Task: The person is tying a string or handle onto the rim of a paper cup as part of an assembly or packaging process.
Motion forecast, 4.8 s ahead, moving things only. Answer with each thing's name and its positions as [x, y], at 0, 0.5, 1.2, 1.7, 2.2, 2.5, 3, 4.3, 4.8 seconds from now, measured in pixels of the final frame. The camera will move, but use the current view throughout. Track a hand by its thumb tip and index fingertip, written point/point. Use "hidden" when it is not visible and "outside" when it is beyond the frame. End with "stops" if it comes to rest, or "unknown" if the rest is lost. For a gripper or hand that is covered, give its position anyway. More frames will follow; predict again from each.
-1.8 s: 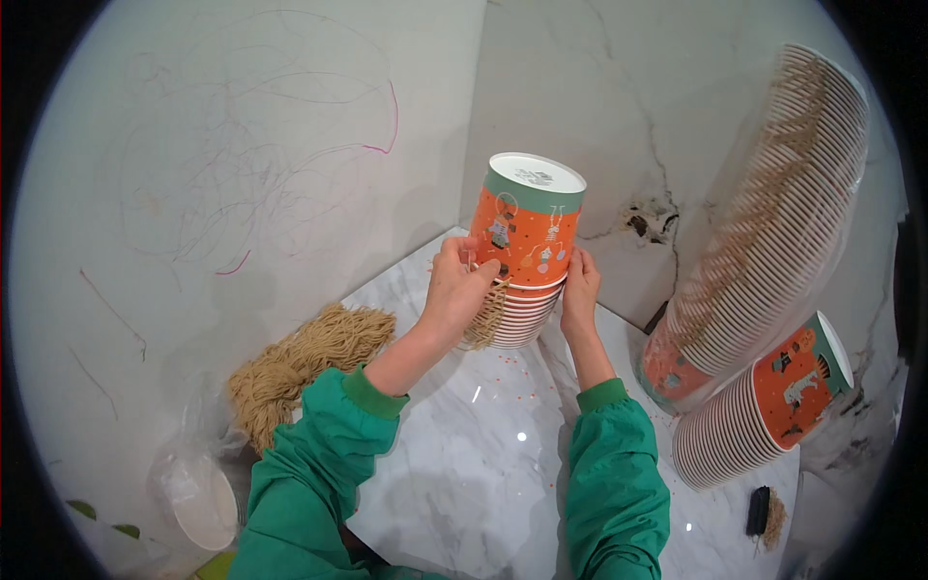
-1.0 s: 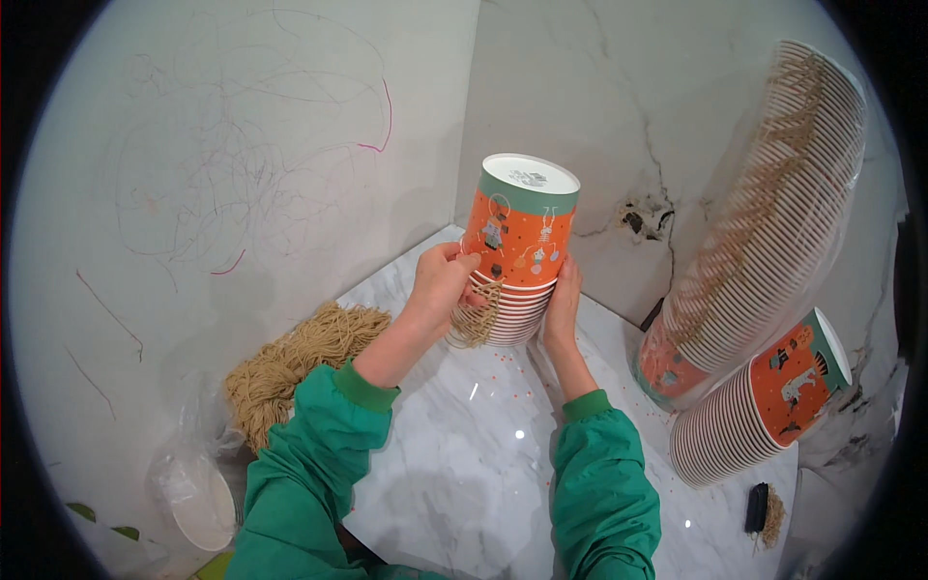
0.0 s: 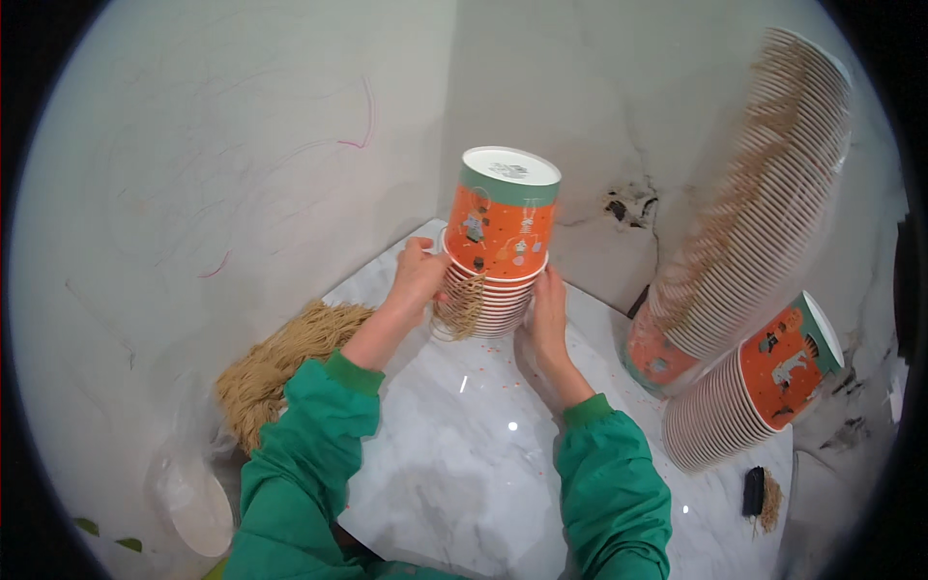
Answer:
orange Halloween paper bucket: [789, 360] [789, 360] [793, 375] [777, 374] [777, 371] [801, 344] [799, 339] [816, 307] [802, 298]
left hand: [446, 254]/[434, 246] [488, 252]/[477, 214] [804, 357]/[822, 328] [816, 341]/[816, 340] [821, 335]/[818, 337] [844, 305]/[840, 304] [836, 313]/[838, 309] [768, 357]/[787, 297] [762, 371]/[766, 300]
right hand: [538, 277]/[547, 262] [622, 439]/[624, 424] [737, 446]/[758, 420] [738, 446]/[756, 422] [737, 446]/[755, 422] [733, 447]/[753, 421] [789, 425]/[797, 411] [831, 383]/[833, 353] [835, 399]/[852, 363]

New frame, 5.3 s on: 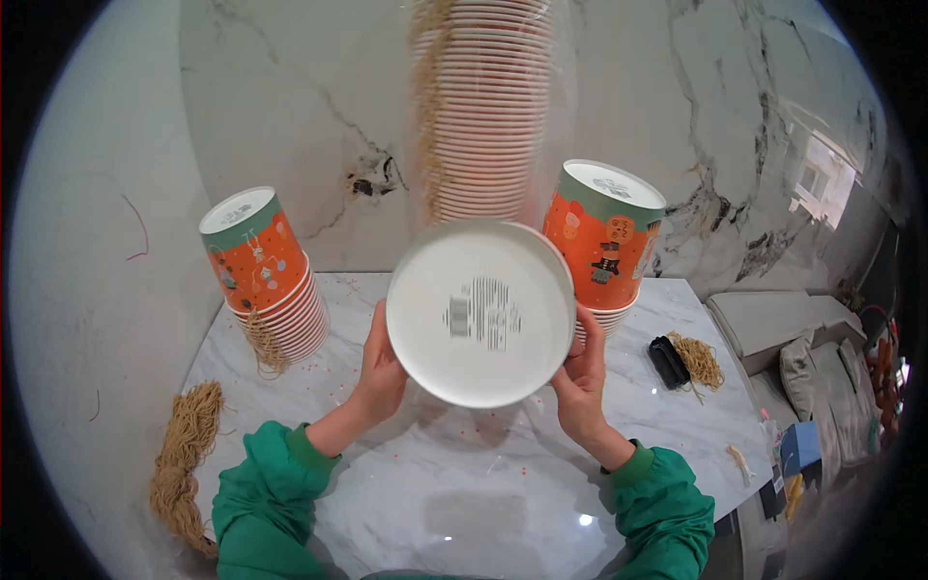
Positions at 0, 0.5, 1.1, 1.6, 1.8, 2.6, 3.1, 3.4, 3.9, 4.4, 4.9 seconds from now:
orange Halloween paper bucket: [480, 313] [478, 321] [441, 296] [403, 318] [405, 330] [404, 350] [389, 344] [393, 342] [391, 342] [373, 354] [389, 333]
left hand: [426, 346]/[415, 298] [436, 361]/[426, 317] [403, 361]/[394, 321] [379, 392]/[376, 358] [389, 408]/[383, 377] [386, 425]/[365, 392] [378, 424]/[364, 390] [358, 415]/[337, 364] [323, 393]/[340, 362] [278, 364]/[322, 340] [318, 365]/[332, 314]
right hand: [545, 355]/[573, 300] [536, 357]/[549, 306] [513, 351]/[526, 299] [482, 356]/[488, 303] [487, 357]/[488, 308] [468, 382]/[474, 347] [451, 413]/[457, 393] [462, 399]/[463, 396] [467, 405]/[459, 405] [467, 408]/[460, 409] [480, 395]/[470, 395]

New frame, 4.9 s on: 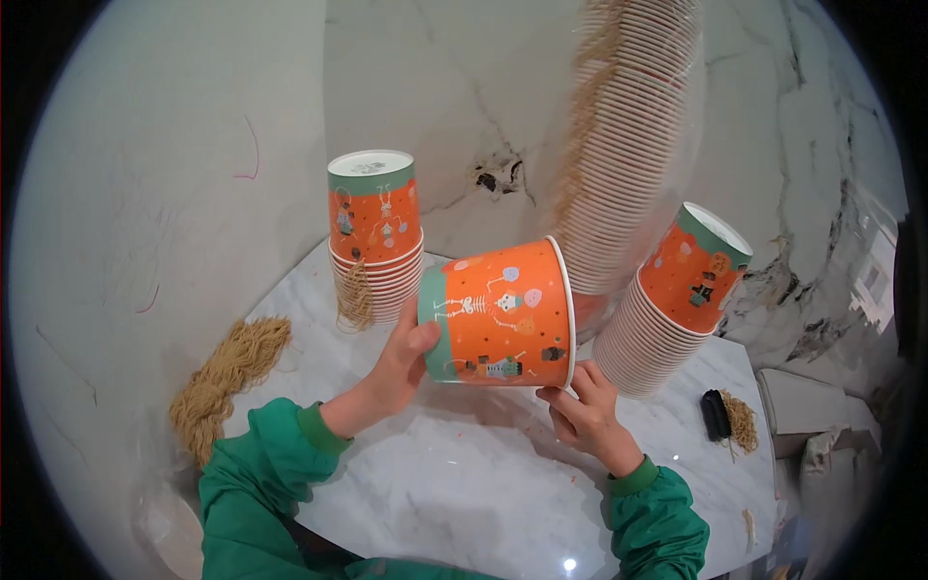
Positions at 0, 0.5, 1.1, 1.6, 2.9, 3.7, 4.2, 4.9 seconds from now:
orange Halloween paper bucket: [497, 316] [503, 320] [515, 344] [544, 370] [558, 383] [557, 317] [556, 332] [545, 334]
left hand: [433, 324]/[443, 285] [461, 402]/[412, 278] [449, 280]/[474, 247] [509, 296]/[517, 306] [518, 352]/[544, 334] [532, 337]/[542, 303] [534, 356]/[548, 320] [539, 362]/[550, 329]
right hand: [556, 397]/[550, 394] [577, 348]/[574, 322] [597, 343]/[581, 336] [621, 333]/[607, 329] [613, 304]/[601, 311] [568, 348]/[578, 308] [572, 359]/[572, 319] [568, 340]/[582, 327]

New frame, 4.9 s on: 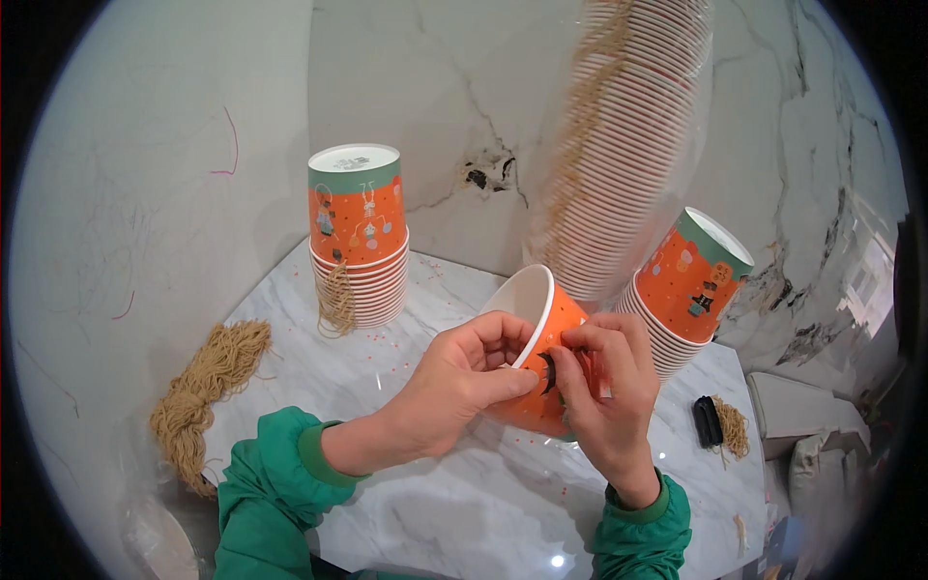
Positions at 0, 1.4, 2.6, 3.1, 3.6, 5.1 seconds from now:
orange Halloween paper bucket: [539, 348] [547, 380] [524, 301] [526, 302] [518, 300] [503, 311]
left hand: [533, 379]/[545, 342] [535, 389]/[551, 355] [502, 363]/[533, 350] [510, 384]/[524, 374] [488, 385]/[488, 385] [535, 397]/[523, 381]
right hand: [563, 354]/[579, 341] [580, 332]/[579, 325] [598, 352]/[577, 303] [579, 374]/[580, 361] [526, 395]/[524, 376] [507, 420]/[511, 408]

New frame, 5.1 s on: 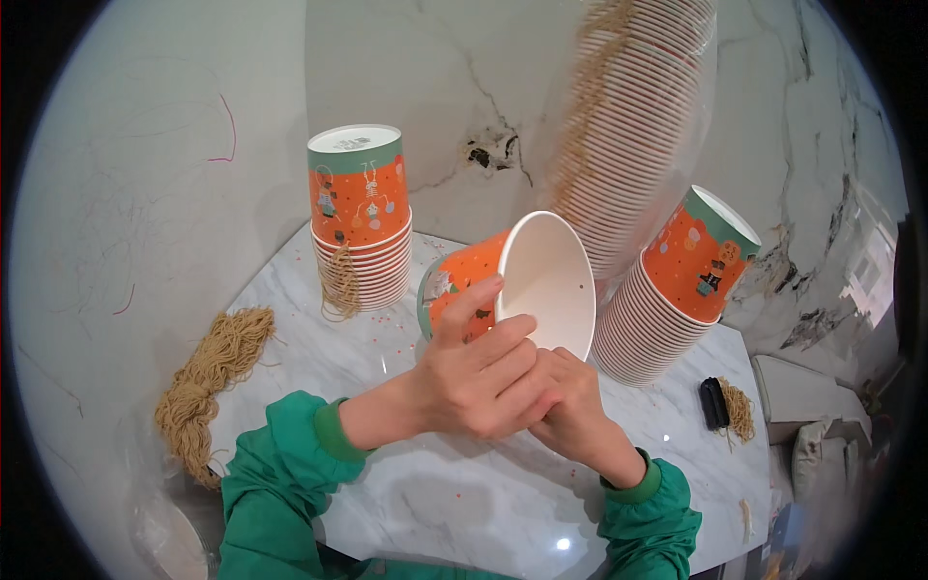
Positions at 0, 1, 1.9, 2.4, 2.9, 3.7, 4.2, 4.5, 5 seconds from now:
orange Halloween paper bucket: [510, 290] [493, 300] [498, 338] stops
small black tool: [713, 403] [713, 403] [710, 393] [708, 390] [723, 459] [738, 472] stops
small clump of twine pieces: [738, 410] [738, 410] [738, 410] [738, 410] [738, 410] [721, 392] [661, 391] stops
left hand: [544, 377]/[532, 361] [521, 350]/[477, 356] [500, 349]/[464, 358] [501, 373]/[461, 381] [507, 383]/[467, 389] unknown
right hand: [515, 402]/[519, 389] [520, 381]/[528, 365] [693, 384]/[697, 386] [708, 402]/[722, 382] [727, 477]/[742, 452] [716, 402]/[731, 391] [668, 411]/[677, 388] [667, 419]/[671, 413] [663, 398]/[668, 392]

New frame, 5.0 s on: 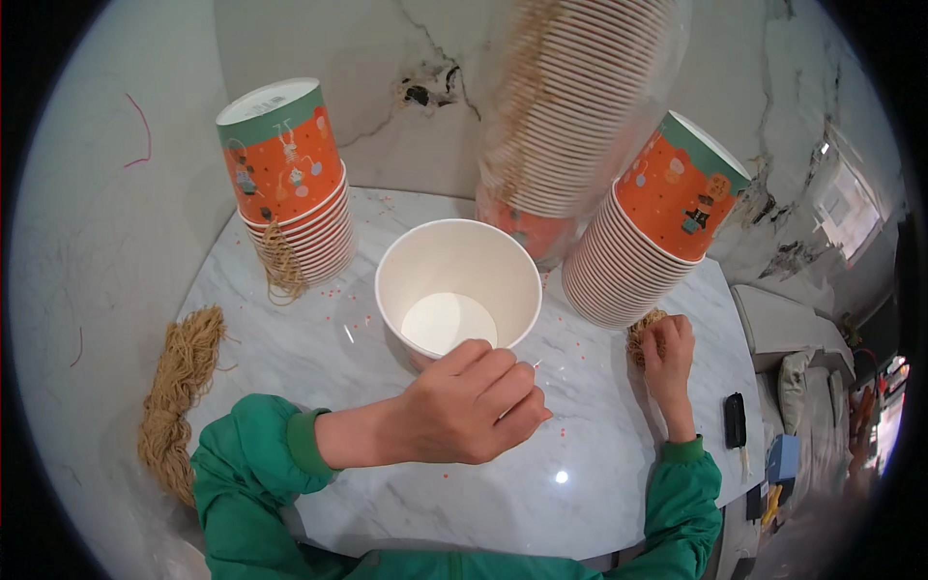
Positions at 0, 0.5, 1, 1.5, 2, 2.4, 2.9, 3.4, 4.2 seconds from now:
single twine strand: hidden hidden hidden [649, 379] [639, 381] [613, 380] [605, 375] [633, 375] [638, 375]
left hand: [528, 407]/[522, 398] [558, 426]/[551, 422] [585, 368]/[576, 366] [606, 378]/[598, 379] [599, 384]/[591, 386] [596, 388]/[597, 391] [593, 387]/[590, 389] [592, 363]/[586, 368] [607, 385]/[601, 393]
right hand: [646, 337]/[651, 331] [640, 341]/[646, 336] [663, 337]/[663, 328] [656, 392]/[662, 384] [641, 398]/[648, 398] [625, 379]/[625, 388] [609, 379]/[600, 386] [692, 370]/[689, 364] [677, 376]/[680, 374]

